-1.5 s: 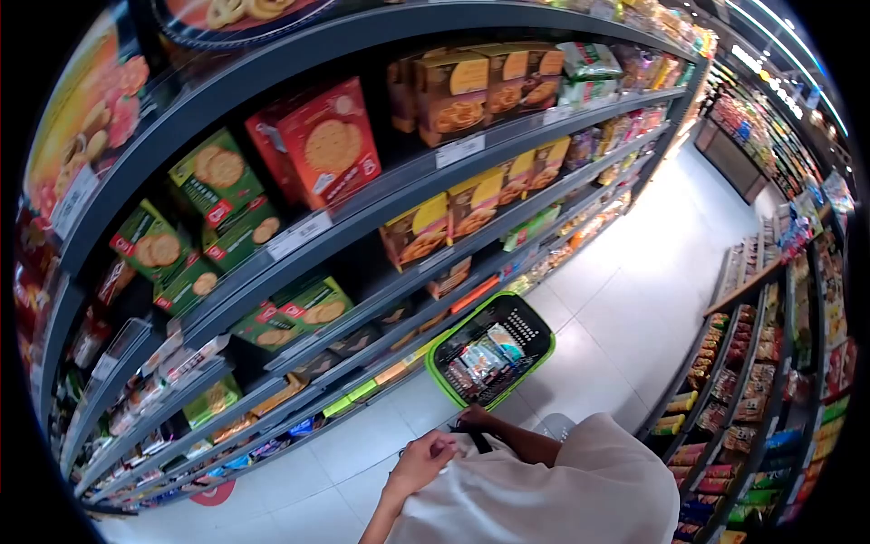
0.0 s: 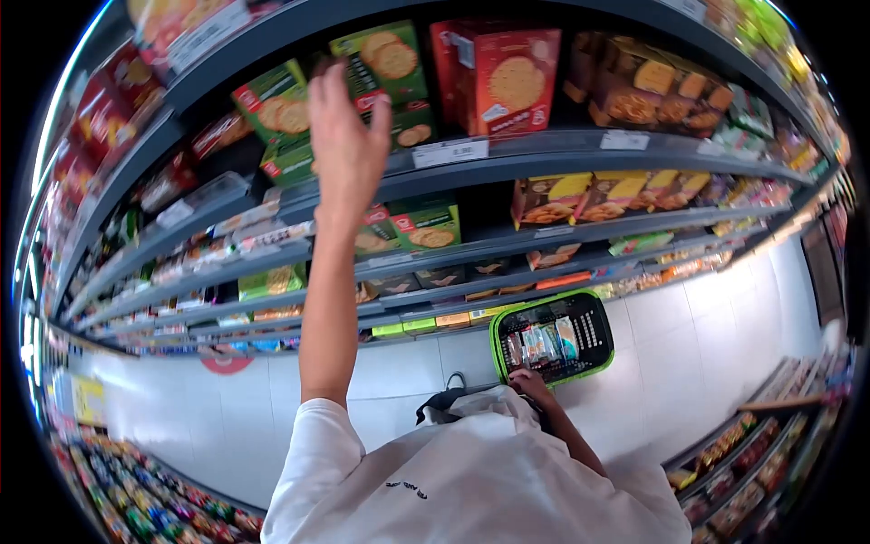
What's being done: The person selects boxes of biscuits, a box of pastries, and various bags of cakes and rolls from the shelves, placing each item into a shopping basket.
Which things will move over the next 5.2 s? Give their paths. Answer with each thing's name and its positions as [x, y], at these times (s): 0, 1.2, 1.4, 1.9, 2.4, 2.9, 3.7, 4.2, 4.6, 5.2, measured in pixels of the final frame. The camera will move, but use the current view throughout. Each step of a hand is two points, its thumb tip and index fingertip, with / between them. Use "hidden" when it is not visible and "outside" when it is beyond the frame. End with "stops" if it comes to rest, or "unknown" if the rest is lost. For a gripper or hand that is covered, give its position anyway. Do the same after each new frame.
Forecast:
green cracker box: [381, 64] [348, 82] [355, 135] [533, 357] [537, 375] [525, 364] [526, 371] [529, 356] [532, 351] [533, 346]
left hand: [382, 99]/[348, 63] [412, 127]/[362, 72] [443, 197]/[349, 150] [550, 353]/[529, 348] [514, 408]/[512, 408] [509, 399]/[512, 404] [486, 411]/[487, 414] [470, 424]/[465, 432] [518, 293]/[513, 299] [494, 392]/[496, 402]
right hand: [512, 382]/[510, 379] [532, 391]/[530, 390] [532, 385]/[528, 382] [568, 363]/[553, 356] [551, 377]/[550, 377] [535, 360]/[536, 358] [539, 363]/[541, 357] [537, 352]/[546, 365] [539, 346]/[550, 363] [570, 318]/[574, 314]

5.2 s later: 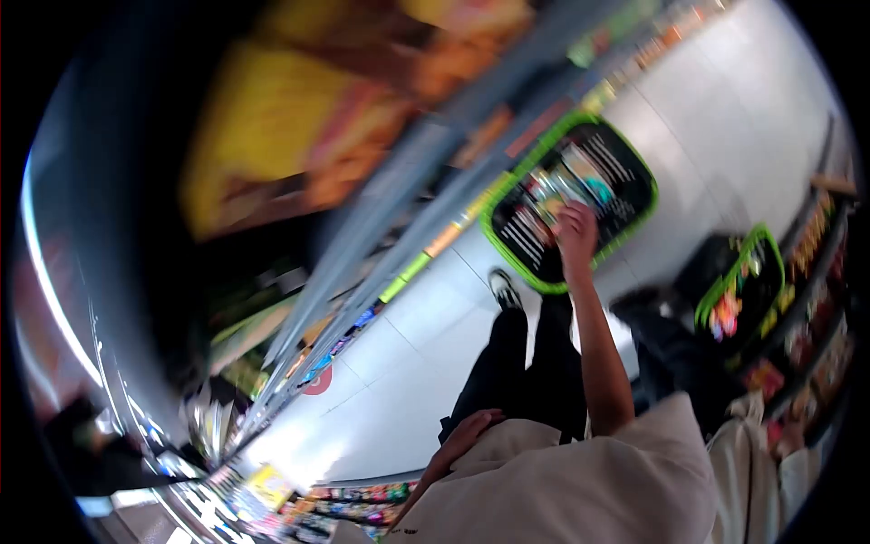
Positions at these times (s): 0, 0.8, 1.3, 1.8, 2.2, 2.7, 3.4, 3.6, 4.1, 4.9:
red cracker box: hidden hidden hidden hidden hidden hidden [259, 442] [376, 406] [510, 321] [562, 262]
left hand: [485, 412]/[500, 409] [450, 414]/[458, 400] [460, 404]/[467, 393] [425, 426]/[430, 408] [150, 534]/[116, 512] unknown

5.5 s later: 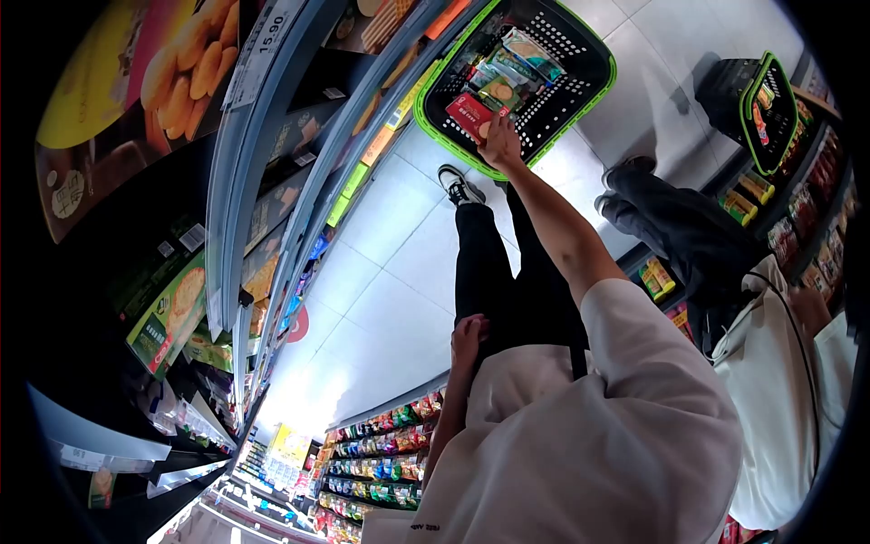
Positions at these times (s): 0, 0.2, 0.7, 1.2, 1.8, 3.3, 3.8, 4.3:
brown butterfly pastry box: hidden hidden hidden hidden hidden hidden [582, 111] [521, 79]
left hand: [476, 319]/[482, 316] [477, 317]/[483, 314] [474, 296]/[478, 292] [449, 224]/[453, 221] [414, 205]/[416, 198] unknown

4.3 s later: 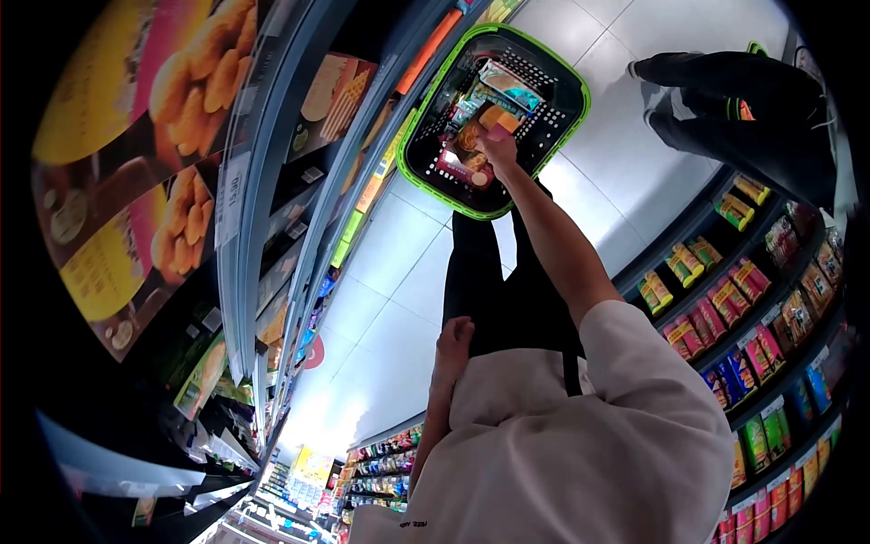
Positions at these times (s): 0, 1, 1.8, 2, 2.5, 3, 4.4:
brown butterfly pastry box: [487, 132] [466, 105] stops
brown walnut biscuit box: hidden hidden hidden hidden hidden outside [472, 125]
left hand: [471, 324]/[467, 319] [403, 267]/[403, 257] [414, 277]/[407, 261] [418, 276]/[412, 261] [325, 537]/[269, 386] [360, 482]/[354, 386] [440, 311]/[437, 308]

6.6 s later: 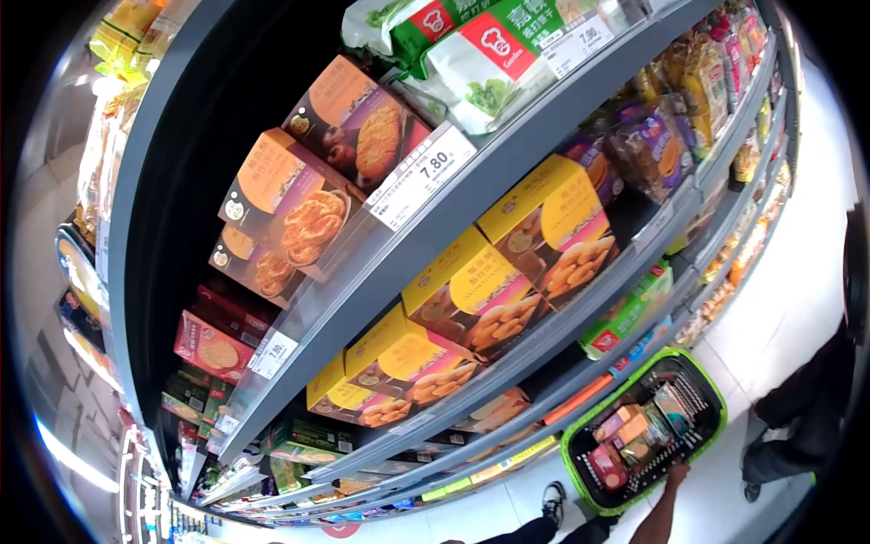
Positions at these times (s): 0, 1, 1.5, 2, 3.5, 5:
green and white cracker pack: [408, 20] [408, 20] [408, 20] outside [645, 59] [631, 431]
black shopping basket with green rim: [644, 430] [692, 390] stops
left hand: outside [537, 487]/[538, 492] [528, 487]/[526, 487] [533, 504]/[528, 507] [528, 510]/[523, 513] [551, 467]/[570, 464]
right hand: [679, 456]/[684, 466] [680, 433]/[677, 441] [335, 92]/outside [369, 53]/outside [629, 32]/[621, 48] [631, 452]/[632, 438]

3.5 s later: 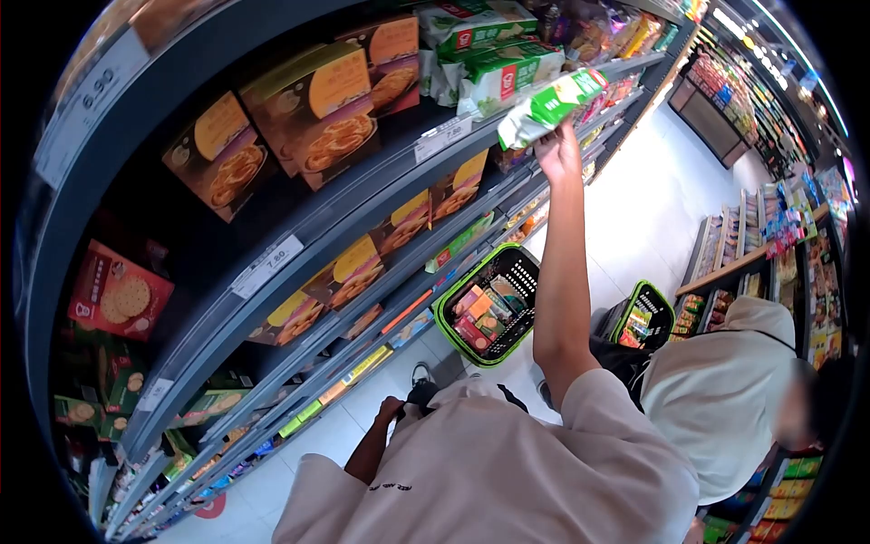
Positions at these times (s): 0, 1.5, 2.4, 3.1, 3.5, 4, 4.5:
green and white cracker pack: [552, 107] [486, 312] [488, 355] [502, 304] [504, 294] stops
left hand: [406, 401]/[400, 407] [464, 328]/[469, 328] [457, 384]/[456, 387] [444, 400]/[443, 405] [455, 390]/[454, 396] [451, 368]/[452, 371] [444, 334]/[442, 337]
right hand: [567, 112]/[551, 106] [509, 311]/[501, 307] [504, 340]/[506, 343] [520, 293]/[516, 295] [481, 344]/[475, 346] [509, 337]/[506, 341] [488, 343]/[492, 340]

